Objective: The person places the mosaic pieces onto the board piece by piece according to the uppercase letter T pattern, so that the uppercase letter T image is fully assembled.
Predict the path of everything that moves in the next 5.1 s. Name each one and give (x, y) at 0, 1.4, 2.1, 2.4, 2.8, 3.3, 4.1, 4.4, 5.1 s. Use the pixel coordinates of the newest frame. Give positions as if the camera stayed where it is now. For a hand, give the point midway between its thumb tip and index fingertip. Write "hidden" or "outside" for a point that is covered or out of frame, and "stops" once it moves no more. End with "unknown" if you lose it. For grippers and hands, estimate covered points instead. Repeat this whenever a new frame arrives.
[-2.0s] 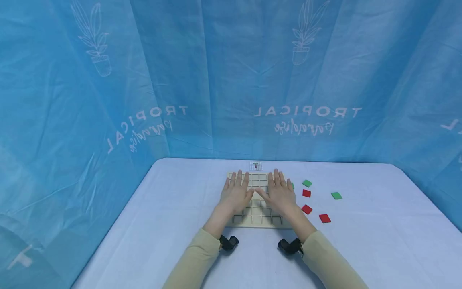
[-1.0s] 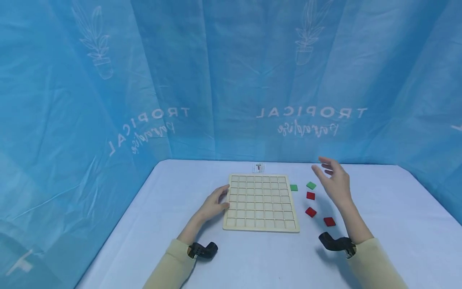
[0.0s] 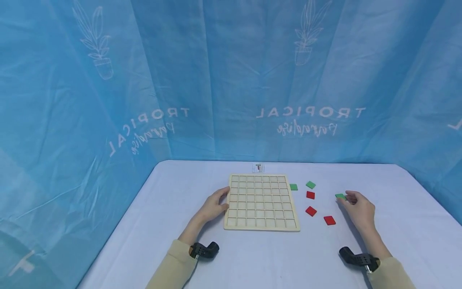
green square tile: (341, 197) (300, 170) (256, 173) (252, 175) (250, 183) stops
right hand: (337, 195) (298, 167) (254, 171) (249, 173) (247, 180) (246, 182) (255, 168) (283, 163) (309, 174)

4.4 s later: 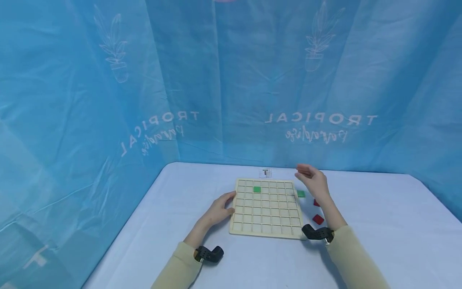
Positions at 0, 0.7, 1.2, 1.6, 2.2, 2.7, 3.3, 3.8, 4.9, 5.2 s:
green square tile: (318, 192) (318, 192) (319, 192) (319, 191) (317, 180) (292, 173) (268, 178) (265, 186) (264, 189) (265, 190)
right hand: (290, 168) (317, 181) (316, 189) (316, 189) (312, 177) (288, 170) (264, 175) (261, 183) (260, 187) (260, 187)

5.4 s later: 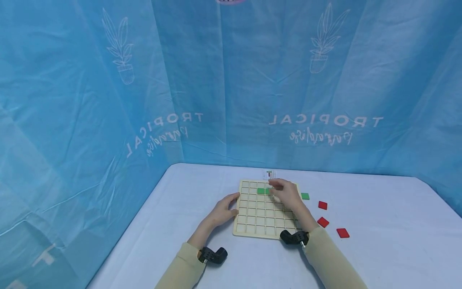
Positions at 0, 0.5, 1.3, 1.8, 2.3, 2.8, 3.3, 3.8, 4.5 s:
green square tile: (305, 196) (305, 196) (305, 196) (306, 196) (307, 184) (290, 180) (279, 184) (277, 191) (277, 192)
right hand: (264, 184) (280, 174) (303, 189) (302, 193) (303, 181) (286, 178) (276, 182) (274, 188) (273, 188)

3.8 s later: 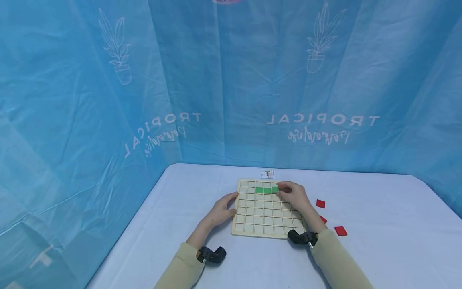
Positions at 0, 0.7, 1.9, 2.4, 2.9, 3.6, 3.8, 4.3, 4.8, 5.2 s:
red square tile: (320, 204) (320, 204) (320, 204) (321, 204) (322, 199) (286, 180) (278, 181) (269, 188) (268, 195) (268, 197)
right hand: (272, 188) (272, 187) (316, 186) (318, 199) (317, 196) (282, 178) (274, 179) (265, 186) (264, 193) (263, 194)

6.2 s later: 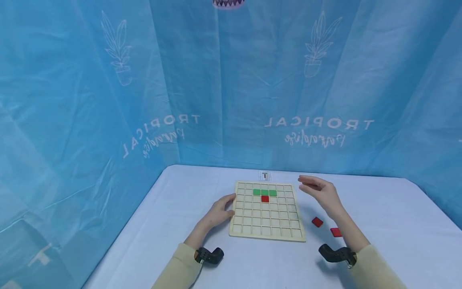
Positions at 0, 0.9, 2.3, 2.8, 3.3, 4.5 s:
red square tile: (336, 232) (336, 232) (313, 198) (279, 190) (267, 196) (265, 206)
right hand: (294, 181) (330, 220) (307, 197) (274, 189) (262, 194) (259, 203)

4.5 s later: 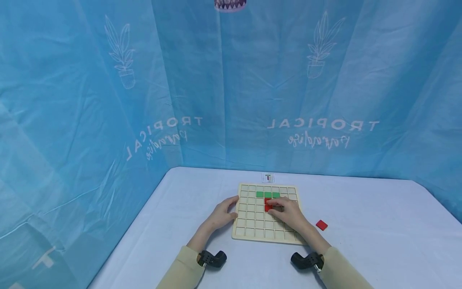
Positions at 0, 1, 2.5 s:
red square tile: (321, 225) (321, 225) (287, 206)
right hand: (262, 205) (316, 209) (283, 202)

